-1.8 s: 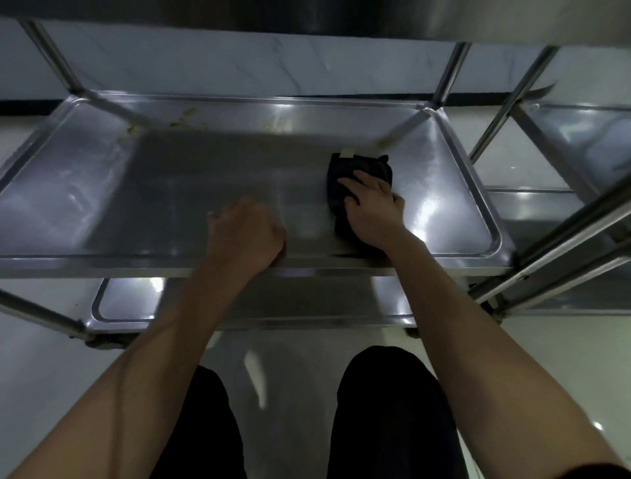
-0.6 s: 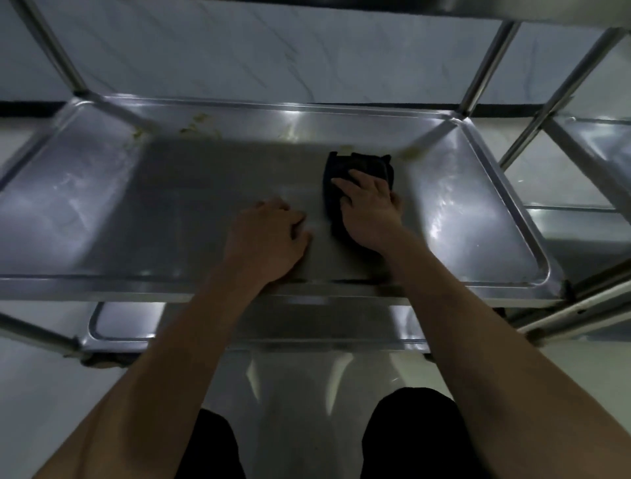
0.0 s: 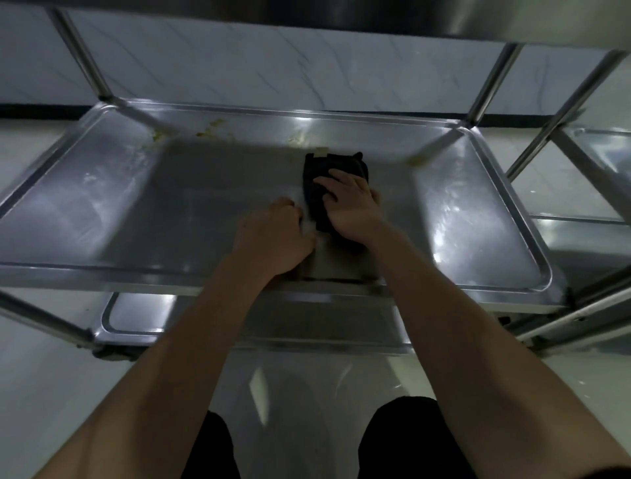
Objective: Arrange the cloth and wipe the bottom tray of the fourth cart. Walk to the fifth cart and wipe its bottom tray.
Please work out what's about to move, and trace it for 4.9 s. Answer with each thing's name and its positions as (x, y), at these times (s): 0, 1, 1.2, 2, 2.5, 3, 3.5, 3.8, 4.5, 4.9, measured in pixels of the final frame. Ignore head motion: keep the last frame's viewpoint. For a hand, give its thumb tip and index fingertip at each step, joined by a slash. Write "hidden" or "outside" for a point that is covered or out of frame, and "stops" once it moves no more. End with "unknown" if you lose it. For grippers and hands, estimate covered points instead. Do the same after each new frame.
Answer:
dark cleaning cloth with pale tag: (334, 185) (508, 211) (519, 236) (429, 247) (297, 242) (271, 240) (237, 279) outside hidden hidden
left hand: (313, 232)/(297, 231) (433, 249)/(404, 234) (433, 249)/(403, 235) (306, 261)/(302, 255) (235, 261)/(246, 255) (208, 262)/(220, 262) (104, 321)/(141, 304) unknown
right hand: (326, 193)/(316, 178) (500, 215)/(489, 197) (509, 243)/(497, 221) (411, 259)/(408, 232) (274, 261)/(276, 233) (242, 267)/(254, 229) (223, 322)/(226, 277) outside unknown

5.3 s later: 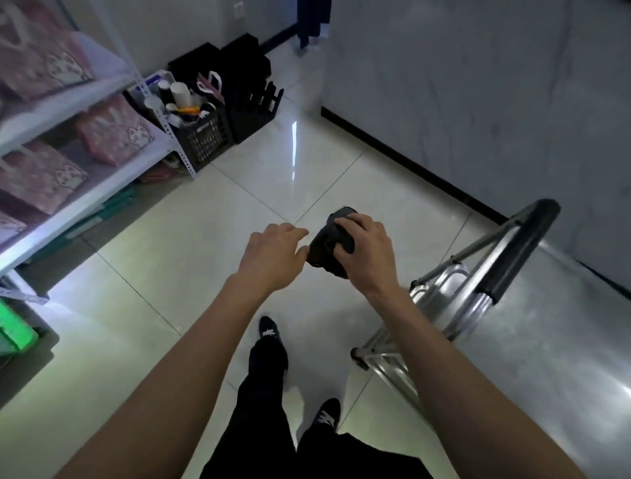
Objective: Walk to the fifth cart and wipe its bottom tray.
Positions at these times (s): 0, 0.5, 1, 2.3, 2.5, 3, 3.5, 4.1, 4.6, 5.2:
dark cleaning cloth with pale tag: (333, 242) (371, 146) (461, 107) outside outside outside outside outside outside (630, 382)
left hand: (306, 243)/(305, 228) (345, 143)/(348, 130) (438, 101)/(442, 97) outside outside outside outside outside outside outside
right hand: (340, 245)/(340, 220) (379, 149)/(386, 130) (468, 111)/(476, 98) outside outside outside outside outside outside (624, 368)/(627, 387)

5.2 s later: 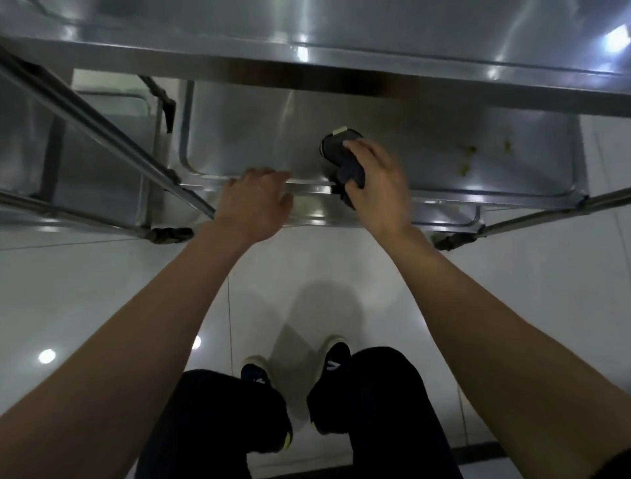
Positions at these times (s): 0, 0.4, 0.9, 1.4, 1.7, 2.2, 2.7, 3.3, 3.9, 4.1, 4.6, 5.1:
dark cleaning cloth with pale tag: (344, 164) (322, 152) (309, 153) (294, 163) (290, 168) (216, 174) (218, 171) (359, 162) (362, 159) (319, 153) (207, 139) (237, 135)
left hand: (288, 193)/(286, 173) (262, 177)/(261, 159) (257, 182)/(258, 173) (259, 203)/(259, 192) (222, 213)/(222, 203) (200, 237)/(201, 213) (208, 232)/(200, 213) (315, 195)/(310, 188) (307, 198)/(306, 191) (252, 196)/(249, 194) (220, 204)/(219, 199) (225, 196)/(222, 192)
right hand: (356, 183)/(351, 147) (317, 169)/(310, 137) (300, 166)/(300, 142) (286, 176)/(283, 153) (286, 179)/(281, 156) (210, 184)/(197, 168) (215, 177)/(201, 164) (358, 171)/(348, 155) (356, 167)/(349, 150) (312, 159)/(303, 143) (198, 148)/(185, 134) (229, 142)/(219, 125)

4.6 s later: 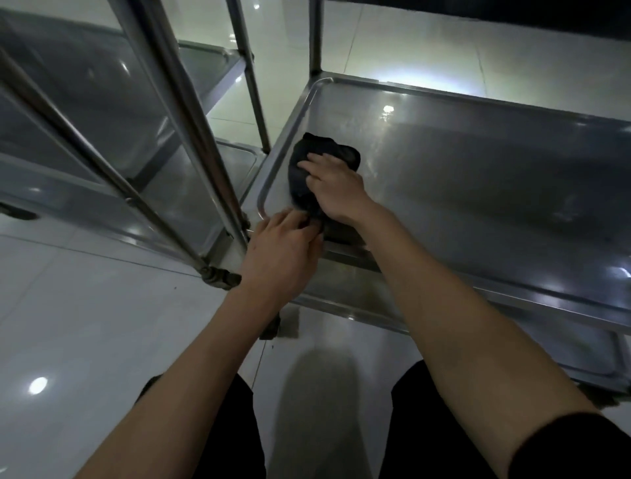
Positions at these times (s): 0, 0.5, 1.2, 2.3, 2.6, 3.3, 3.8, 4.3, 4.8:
dark cleaning cloth with pale tag: (319, 170) (353, 172) (573, 219) (294, 146) (355, 154) (518, 245) (530, 249) outside outside
left hand: (315, 235)/(313, 232) (325, 226)/(318, 225) (460, 235)/(446, 238) (319, 211)/(322, 194) (323, 214)/(319, 209) (457, 255)/(446, 253) (465, 261)/(451, 251) (628, 301)/(597, 295) (629, 301)/(608, 293)
right hand: (309, 174)/(298, 161) (344, 176)/(336, 160) (565, 217)/(553, 199) (282, 154)/(269, 142) (344, 162)/(333, 150) (509, 250)/(498, 229) (521, 261)/(510, 232) outside outside

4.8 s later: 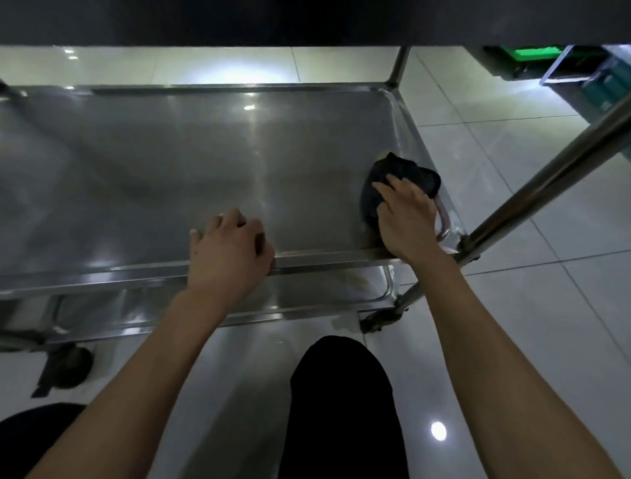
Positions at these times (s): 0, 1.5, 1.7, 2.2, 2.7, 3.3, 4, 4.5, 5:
dark cleaning cloth with pale tag: (396, 193) (378, 178) (419, 181) (356, 166) (201, 155) (360, 146) (428, 207) (347, 212) (344, 207)
left hand: (263, 244)/(255, 241) (319, 219)/(314, 217) (323, 218)/(320, 217) (247, 201)/(257, 193) (208, 215)/(217, 205) (289, 227)/(273, 209) (312, 215)/(297, 197) (297, 212)/(297, 197) (281, 252)/(275, 241)
right hand: (386, 201)/(379, 181) (370, 182)/(364, 164) (412, 183)/(408, 165) (346, 172)/(339, 155) (194, 163)/(175, 154) (350, 145)/(343, 136) (418, 210)/(412, 192) (329, 229)/(328, 207) (330, 220)/(329, 202)

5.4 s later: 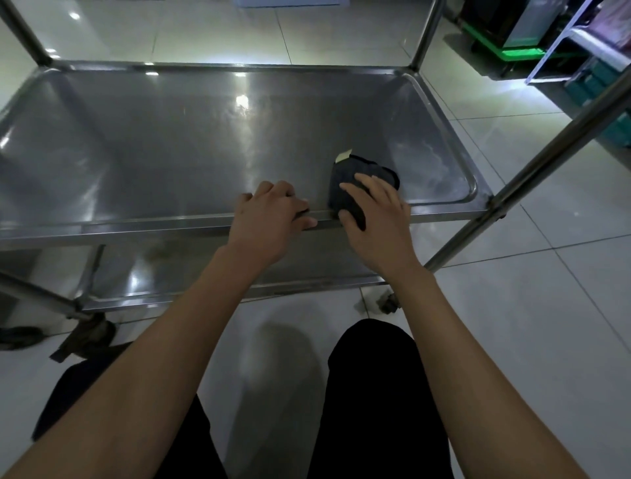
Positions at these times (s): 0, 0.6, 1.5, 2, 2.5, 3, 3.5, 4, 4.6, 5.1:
dark cleaning cloth with pale tag: (360, 187) (359, 189) (234, 279) (243, 276) (254, 250) (237, 253) (193, 258) (131, 262) (173, 258) (281, 253)
left hand: (312, 215)/(305, 207) (324, 199)/(321, 192) (184, 277)/(182, 255) (160, 293)/(158, 276) (190, 283)/(189, 263) (163, 288)/(161, 272) (159, 295)/(157, 278) (125, 304)/(123, 289) (139, 294)/(134, 282) (226, 278)/(224, 274)
right hand: (344, 211)/(346, 185) (350, 217)/(350, 189) (249, 290)/(240, 267) (246, 272)/(244, 250) (252, 248)/(258, 227) (234, 260)/(235, 241) (192, 267)/(189, 250) (128, 270)/(121, 257) (175, 267)/(167, 256) (283, 265)/(279, 251)

